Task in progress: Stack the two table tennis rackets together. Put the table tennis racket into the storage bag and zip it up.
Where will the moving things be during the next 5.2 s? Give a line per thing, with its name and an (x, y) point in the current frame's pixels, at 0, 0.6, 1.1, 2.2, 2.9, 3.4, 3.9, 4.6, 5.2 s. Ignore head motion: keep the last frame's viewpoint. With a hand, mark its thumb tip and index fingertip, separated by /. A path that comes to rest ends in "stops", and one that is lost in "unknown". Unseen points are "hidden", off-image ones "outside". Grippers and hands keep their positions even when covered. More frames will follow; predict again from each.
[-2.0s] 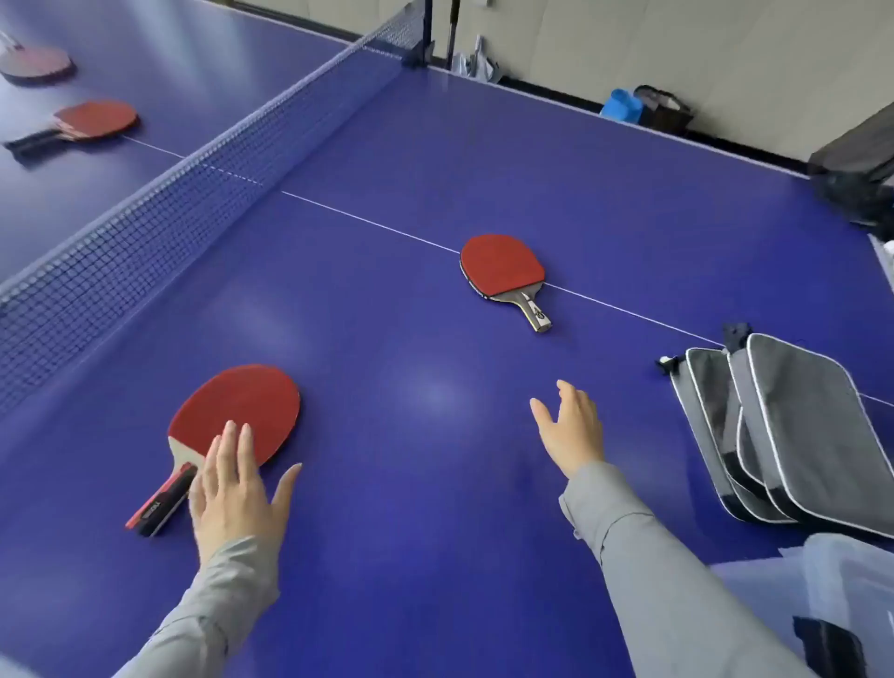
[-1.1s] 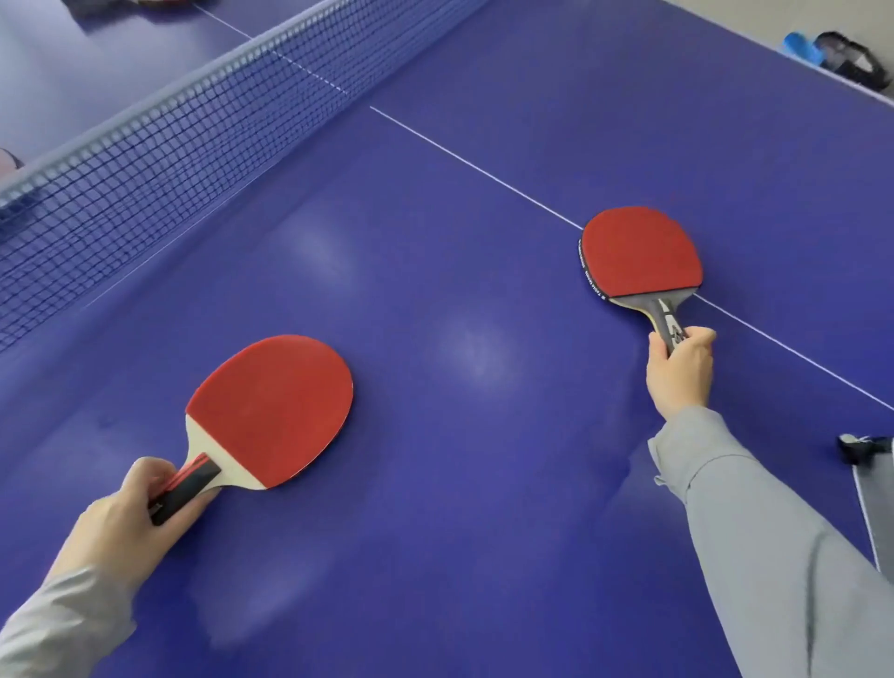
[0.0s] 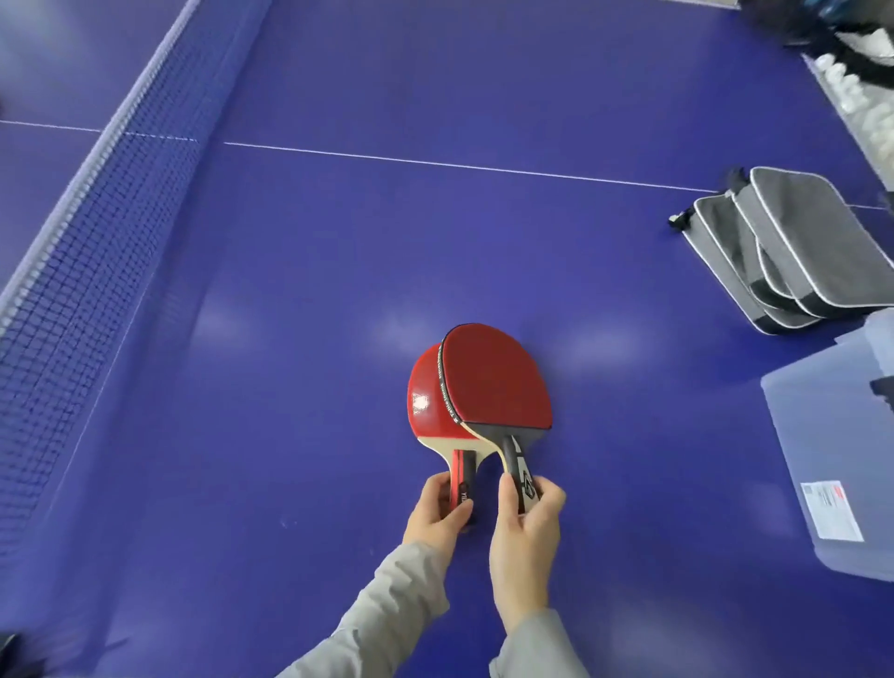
red table tennis racket with gray and black handle: (497, 394) (471, 405) (474, 402) (155, 467) (168, 458) stops
left hand: (468, 505)/(469, 482) (458, 490)/(472, 490) (493, 466)/(464, 493) (145, 559)/(138, 566) (194, 574)/(156, 535) (535, 521)/(486, 443) outside/(839, 483) outside outside/(857, 328)
right hand: (508, 478)/(520, 482) (468, 496)/(483, 494) (504, 548)/(545, 509) (464, 547)/(497, 487) (467, 544)/(501, 484) (630, 544)/(675, 484) outside outside outside

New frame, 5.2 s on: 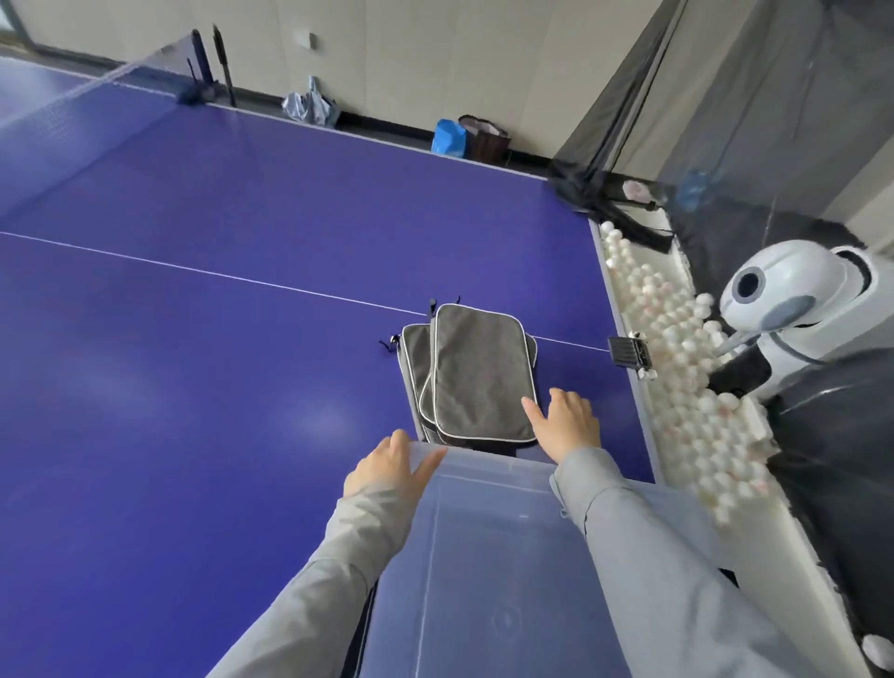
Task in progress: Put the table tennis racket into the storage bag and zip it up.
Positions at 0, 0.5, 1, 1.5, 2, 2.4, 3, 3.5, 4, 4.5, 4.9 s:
gray zippered racket bag with white piping: (483, 373) (477, 368) (443, 329) (23, 413) outside outside outside outside outside outside outside
left hand: (441, 444)/(402, 458) (439, 444)/(404, 454) (324, 377)/(355, 394) outside outside outside outside outside outside outside outside
right hand: (527, 397)/(553, 397) (512, 383)/(538, 391) (509, 346)/(512, 354) (159, 433)/(190, 392) outside outside outside outside outside outside outside

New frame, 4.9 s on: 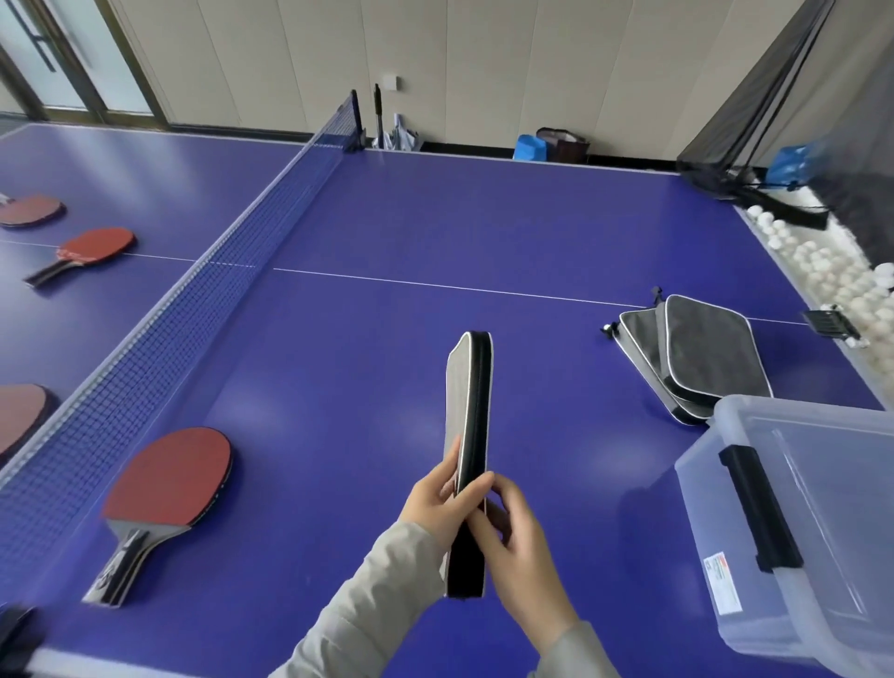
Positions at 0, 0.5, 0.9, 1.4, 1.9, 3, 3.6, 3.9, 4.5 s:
red table tennis racket with gray and black handle: (163, 493) (163, 493) (163, 493) (163, 493) (163, 493) (284, 475) (461, 495) stops
gray zippered racket bag with white piping: (469, 454) (384, 483) (391, 510) (398, 519) stops
left hand: (491, 476)/(483, 436) (301, 484)/(310, 464) (286, 507)/(291, 489) (297, 515)/(279, 488) (157, 551)/(99, 540) (273, 545)/(253, 563) (460, 564)/(436, 565) (465, 568)/(442, 567) (332, 554)/(298, 547)
right hand: (467, 506)/(466, 478) (490, 526)/(487, 479) (514, 566)/(513, 527) (513, 578)/(534, 544) (486, 584)/(522, 543) (493, 581)/(516, 532) (505, 591)/(514, 540) stops

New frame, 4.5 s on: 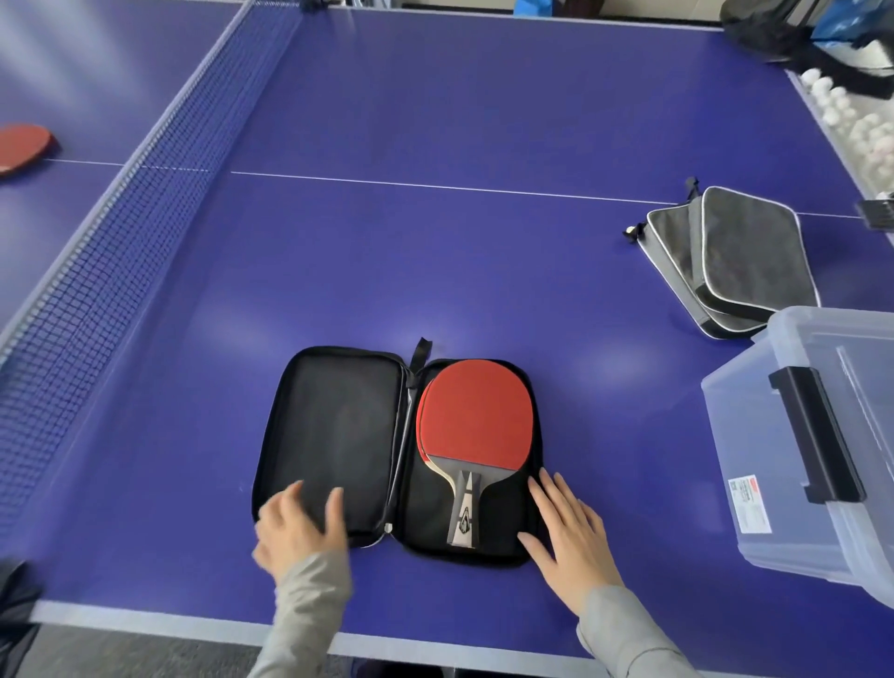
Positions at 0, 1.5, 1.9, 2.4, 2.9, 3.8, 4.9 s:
gray zippered racket bag with white piping: (398, 456) (479, 458) (480, 460) (487, 464) (506, 457) (446, 385) (459, 406)
left hand: (335, 496)/(298, 490) (418, 450)/(388, 428) (440, 438)/(418, 433) (460, 446)/(430, 436) (479, 434)/(438, 407) (424, 380)/(363, 399) (415, 409)/(390, 351)
right hand: (522, 526)/(532, 474) (533, 457)/(546, 445) (535, 462)/(552, 435) (546, 461)/(549, 435) (567, 450)/(581, 418) (512, 486)/(509, 507) (570, 419)/(567, 416)

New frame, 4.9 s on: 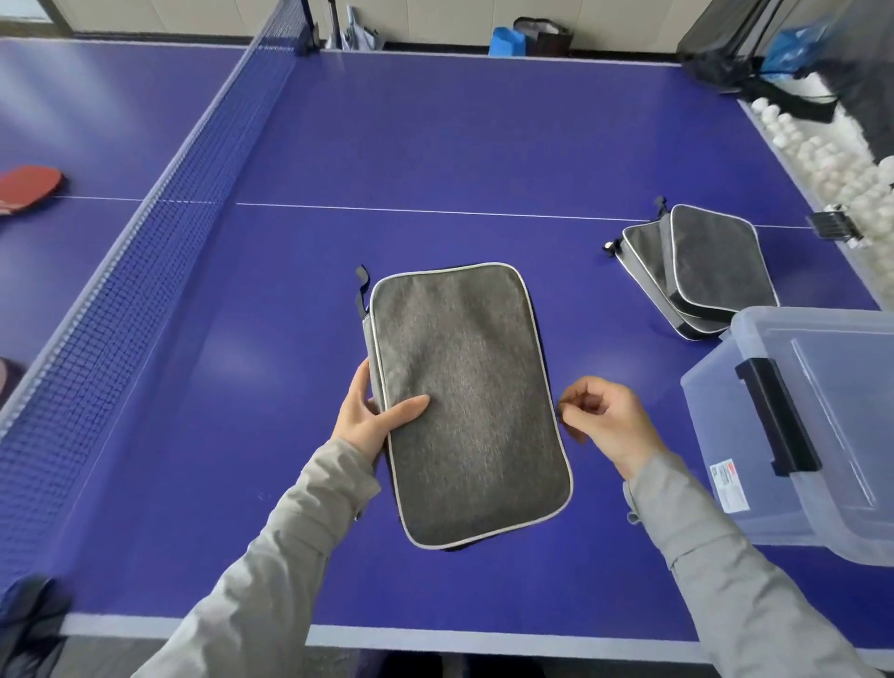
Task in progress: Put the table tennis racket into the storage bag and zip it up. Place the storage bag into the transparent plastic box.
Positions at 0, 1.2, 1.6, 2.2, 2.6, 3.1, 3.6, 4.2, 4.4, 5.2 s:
gray zippered racket bag with white piping: (467, 404) (404, 493) (289, 483) (188, 489) (187, 494) (205, 457) stops
left hand: (430, 406)/(402, 358) (401, 488)/(407, 406) (258, 478)/(245, 426) (142, 476)/(140, 449) (143, 483)/(134, 465) (200, 461)/(164, 418) (437, 457)/(414, 393) (807, 512)/(763, 424) (852, 477)/(799, 395) (827, 410)/(749, 350)
right hand: (564, 413)/(562, 409) (456, 380)/(446, 377) (409, 416)/(416, 390) (401, 510)/(431, 452) (399, 523)/(432, 455) (400, 507)/(429, 449) (510, 485)/(545, 426) outside outside outside

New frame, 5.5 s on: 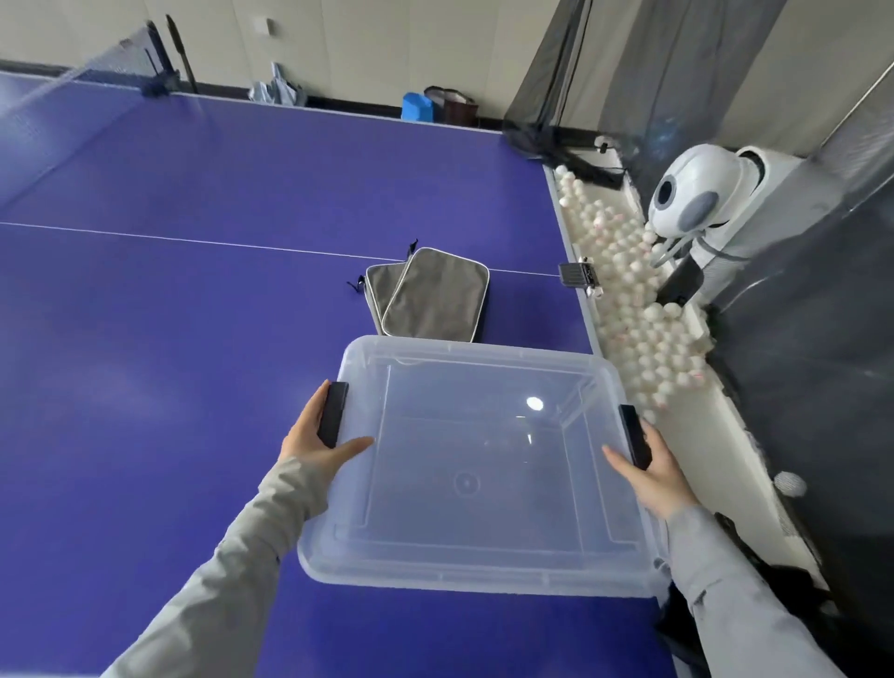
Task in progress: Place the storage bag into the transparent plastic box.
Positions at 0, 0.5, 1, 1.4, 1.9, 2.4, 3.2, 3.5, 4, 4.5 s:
transparent plastic box lid: (481, 461) (484, 463) (478, 464) (487, 464) (495, 417) (339, 306) (196, 268) (214, 301) (218, 308) (210, 304)
left hand: (375, 442)/(335, 384) (359, 448)/(340, 387) (351, 449)/(329, 402) (370, 468)/(321, 420) (372, 448)/(300, 387) (217, 337)/(145, 292) (124, 283)/(91, 267) (153, 313)/(127, 303) (163, 320)/(135, 307) (119, 369)/(88, 333)
right hand: (602, 448)/(626, 415) (613, 454)/(625, 419) (617, 456)/(629, 426) (603, 472)/(629, 445) (616, 421)/(652, 381) (450, 324)/(510, 290) (268, 284)/(332, 279) (279, 315)/(331, 312) (286, 326)/(332, 322) (243, 381)/(284, 346)

